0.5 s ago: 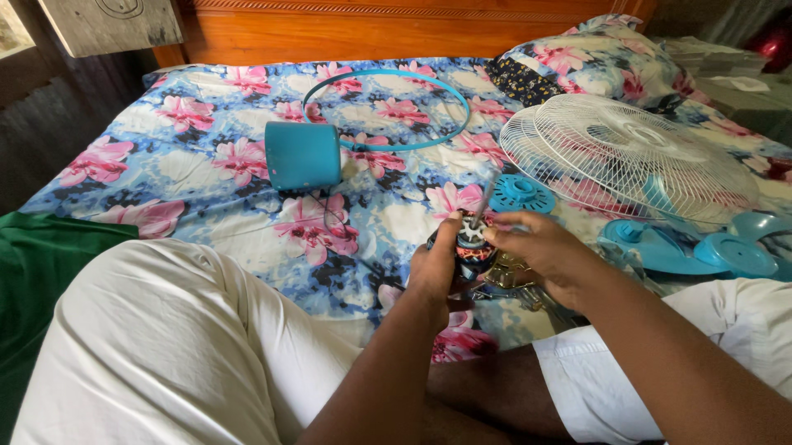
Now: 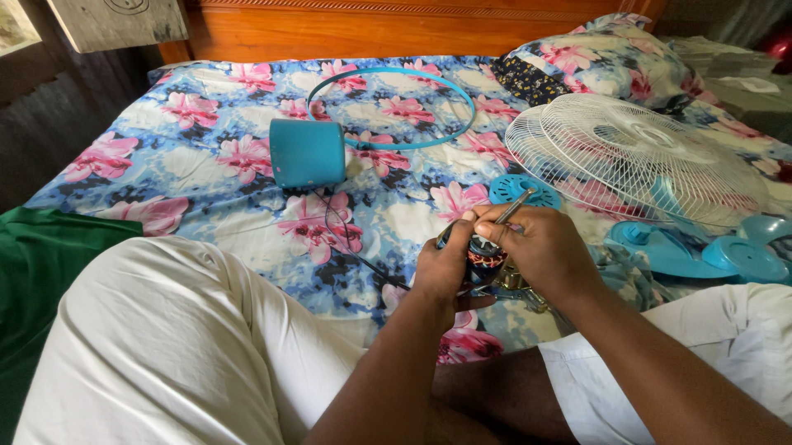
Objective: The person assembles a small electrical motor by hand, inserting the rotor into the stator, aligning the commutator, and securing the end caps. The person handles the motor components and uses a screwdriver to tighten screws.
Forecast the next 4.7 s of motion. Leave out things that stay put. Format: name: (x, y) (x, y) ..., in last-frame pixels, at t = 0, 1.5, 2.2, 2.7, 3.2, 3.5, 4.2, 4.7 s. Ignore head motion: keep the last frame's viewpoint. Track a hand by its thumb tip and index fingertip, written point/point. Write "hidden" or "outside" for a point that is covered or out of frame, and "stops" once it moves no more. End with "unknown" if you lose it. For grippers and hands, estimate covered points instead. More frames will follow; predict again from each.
motor stator with copper windings: (483, 258) (497, 219) (465, 135) (395, 175) (443, 202) (462, 217) (508, 193) (536, 169)
blue rotor with steel shaft: (486, 242) (563, 255) (565, 251) (490, 297) (468, 310) stops
brass motor end cap: hidden (464, 194) (456, 97) (447, 152) (440, 189) (437, 206) (437, 202) (440, 182)
left hand: (469, 216)/(461, 241) (480, 193)/(483, 189) (488, 158)/(444, 79) (354, 158)/(380, 157) (418, 178)/(417, 189) (423, 191)/(433, 201) (407, 168)/(436, 182) (394, 154)/(443, 159)
right hand: (483, 229)/(480, 221) (562, 204)/(551, 213) (566, 203)/(556, 212) (472, 255)/(467, 264) (456, 226)/(486, 177) (440, 248)/(474, 187) (531, 182)/(503, 168) (566, 160)/(520, 138)

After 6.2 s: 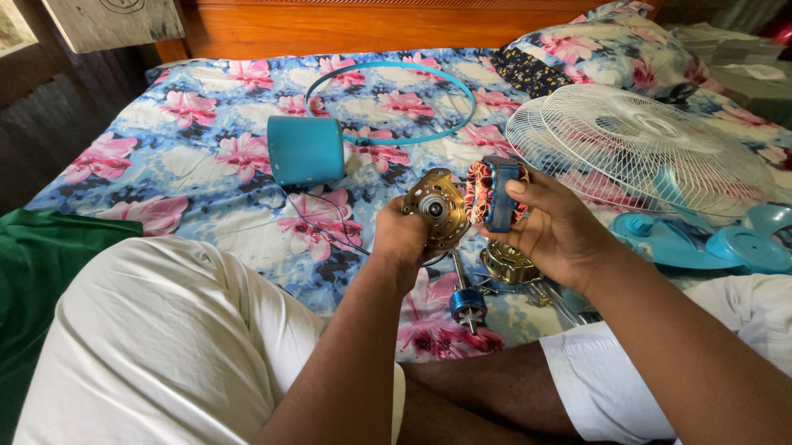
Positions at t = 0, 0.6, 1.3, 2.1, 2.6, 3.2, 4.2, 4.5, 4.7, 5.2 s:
motor stator with copper windings: (497, 194) (498, 195) (482, 203) (446, 199) (432, 200) (426, 201) stops
left hand: (434, 218)/(431, 198) (437, 244)/(437, 198) (445, 212)/(464, 208) (422, 183)/(447, 199) (409, 187)/(436, 201) (410, 191)/(432, 200) (406, 193)/(429, 201) stops
right hand: (511, 185)/(493, 170) (511, 186)/(495, 170) (456, 215)/(487, 175) (471, 216)/(482, 198) (438, 259)/(438, 266) (483, 224)/(477, 228) (715, 51)/(688, 62) (687, 73)/(663, 84) (652, 102)/(634, 113) (541, 279)/(525, 280)

